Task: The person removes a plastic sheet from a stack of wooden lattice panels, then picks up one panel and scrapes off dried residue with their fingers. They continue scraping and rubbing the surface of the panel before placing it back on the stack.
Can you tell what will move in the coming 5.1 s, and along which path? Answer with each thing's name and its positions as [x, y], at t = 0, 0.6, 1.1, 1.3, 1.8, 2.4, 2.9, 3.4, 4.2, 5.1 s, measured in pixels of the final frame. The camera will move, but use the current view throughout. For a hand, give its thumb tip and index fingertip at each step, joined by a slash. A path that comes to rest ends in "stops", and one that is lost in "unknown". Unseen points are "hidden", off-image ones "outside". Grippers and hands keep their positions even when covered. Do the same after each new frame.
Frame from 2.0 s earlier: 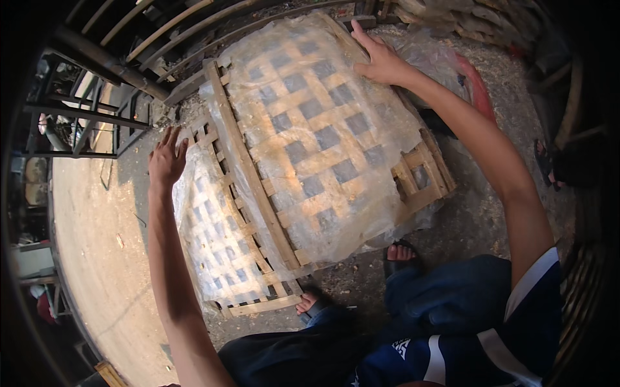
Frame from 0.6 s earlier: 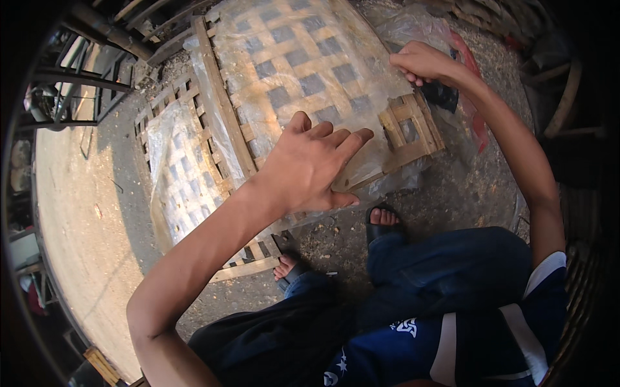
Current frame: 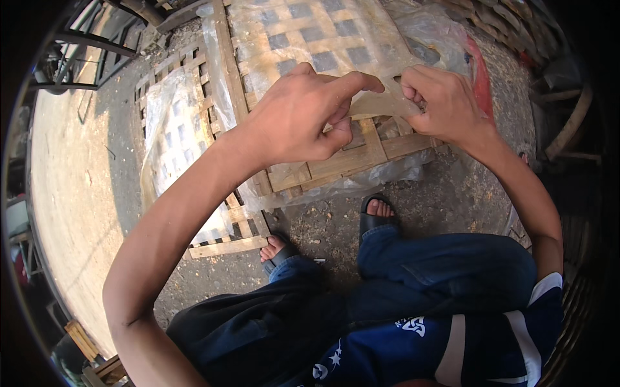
translucent plastic sheet with torn corner: [310, 48] [319, 85] stops
left hand: [334, 124]/[373, 92] [262, 102]/[256, 85] [290, 208]/[313, 183] [293, 201]/[307, 183] [287, 148]/[292, 131] [287, 109]/[290, 99] [256, 74]/[249, 71] [198, 96]/[199, 84] [285, 105]/[282, 98] [286, 99]/[284, 83]
right hand: [409, 111]/[419, 97] [377, 103]/[375, 86] [353, 125]/[354, 119] [369, 76]/[370, 72] [371, 59]/[367, 44] [353, 129]/[347, 116] [349, 117]/[352, 113] [449, 37]/[449, 36] [409, 38]/[409, 31] [370, 50]/[363, 39]

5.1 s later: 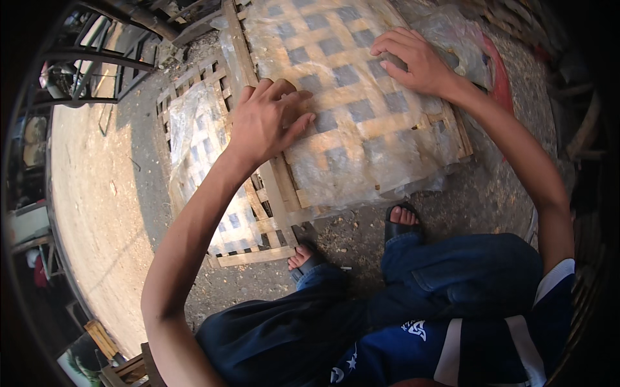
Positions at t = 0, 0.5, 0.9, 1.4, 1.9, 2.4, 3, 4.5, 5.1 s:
small translucent plastic sheet: [203, 160] [203, 160] [203, 160] [203, 160] [203, 160] [203, 160] [203, 160] [184, 146] [162, 169]
left hand: [308, 116]/[305, 99] [290, 107]/[290, 102] [167, 107]/[167, 102] [305, 127]/[300, 89] [321, 148]/[320, 111] [318, 146]/[319, 112] unknown
right hand: [388, 61]/[380, 50] [394, 69]/[388, 60] [400, 44]/[395, 33] [321, 64]/[314, 59] outside outside [450, 26]/[453, 19] [428, 43]/[426, 33] [436, 42]/[434, 34]

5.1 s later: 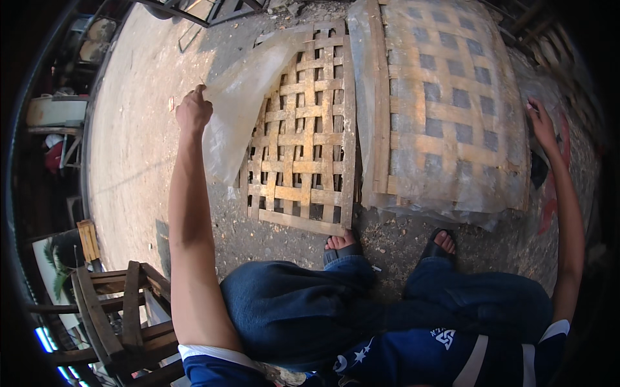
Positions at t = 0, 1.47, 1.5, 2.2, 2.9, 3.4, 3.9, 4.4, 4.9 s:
small translucent plastic sheet: [242, 102] [206, 110] [202, 101] [299, 39] outside [537, 44] [541, 108] stops
left hand: [202, 102]/[202, 86] [156, 131]/[157, 132] [154, 130]/[155, 131] [248, 20]/[245, 9] outside [453, 43]/[450, 20] [278, 88]/[286, 70] [249, 96]/[247, 81] [262, 131]/[242, 119]
right hand: [529, 105]/[529, 97] [527, 105]/[527, 95] [527, 105]/[527, 95] [526, 100]/[524, 95] [518, 76]/[550, 50] [539, 66]/[537, 45] [513, 148]/[510, 139] [528, 130]/[527, 123] [544, 108]/[543, 102]

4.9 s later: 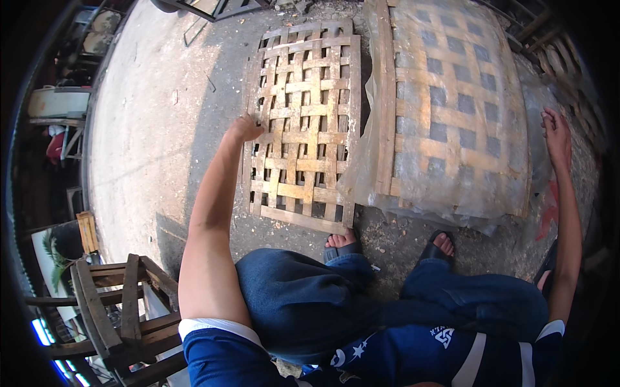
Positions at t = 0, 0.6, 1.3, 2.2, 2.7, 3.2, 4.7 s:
woven wooden lattice panel: [305, 124] [297, 127] [265, 98] [236, 35] [261, 39] [266, 38] [254, 48]
large crumpled plastic sheeting: hidden hidden [556, 132] [548, 159] [550, 152] [584, 167] [584, 167]
left hand: [265, 127]/[245, 115] [243, 122]/[237, 129] [200, 60]/[205, 69] [163, 20]/[177, 21] outside outside outside/[222, 1]
right hand: [546, 115]/[545, 109] [527, 111]/[526, 103] [520, 101]/[520, 92] [568, 175]/[569, 175] [581, 125]/[581, 130] [514, 72]/[515, 72] [483, 78]/[481, 70]

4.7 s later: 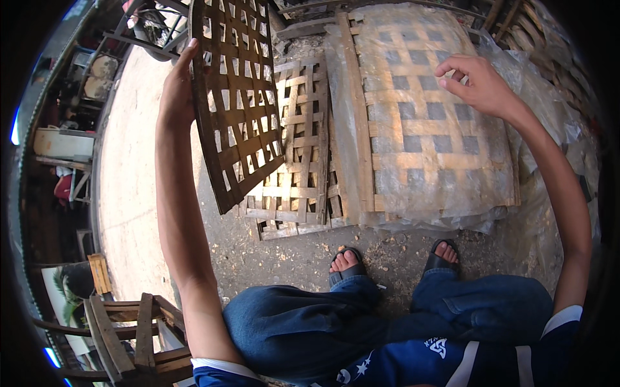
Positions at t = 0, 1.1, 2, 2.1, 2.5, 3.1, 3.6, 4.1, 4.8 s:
woven wooden lattice panel: [237, 97] [230, 101] [302, 99] [303, 101] [273, 145] [237, 132] [169, 153] [171, 161] [185, 171]
left hand: [193, 44]/[208, 55] [182, 37]/[194, 43] outside outside [243, 63]/[248, 59] [217, 236]/[209, 231] [136, 216]/[142, 206] [123, 215]/[130, 209] [124, 238]/[132, 229]
right hand: [446, 82]/[444, 74] [436, 93]/[431, 82] [304, 119]/[306, 60] [306, 118]/[306, 63] [334, 146]/[305, 118] [300, 78]/[265, 69] [252, 39]/[229, 38] [214, 68]/[206, 53] [215, 142]/[185, 117]

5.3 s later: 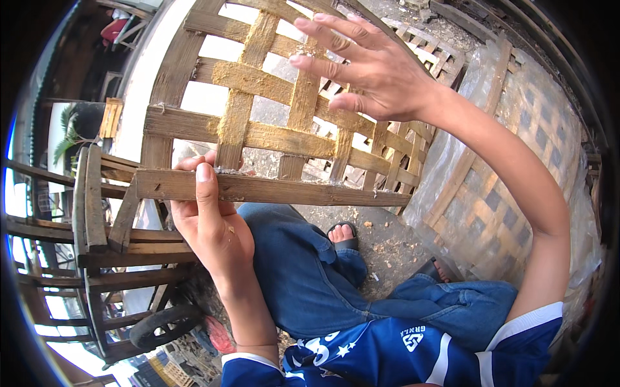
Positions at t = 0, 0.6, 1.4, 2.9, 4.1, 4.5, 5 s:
woven wooden lattice panel: [286, 106] [298, 100] [282, 101] [321, 106] [321, 105] [320, 107] [314, 106]
left hand: [197, 172]/[196, 155] [193, 172]/[185, 145] [195, 173]/[195, 148] [185, 177]/[187, 147] stops
right hand: [329, 94]/[302, 36] [377, 38]/outside [345, 83]/[340, 23] [432, 107]/[410, 78] [442, 113]/[423, 80] [438, 118]/[422, 80] [416, 119]/[413, 76]

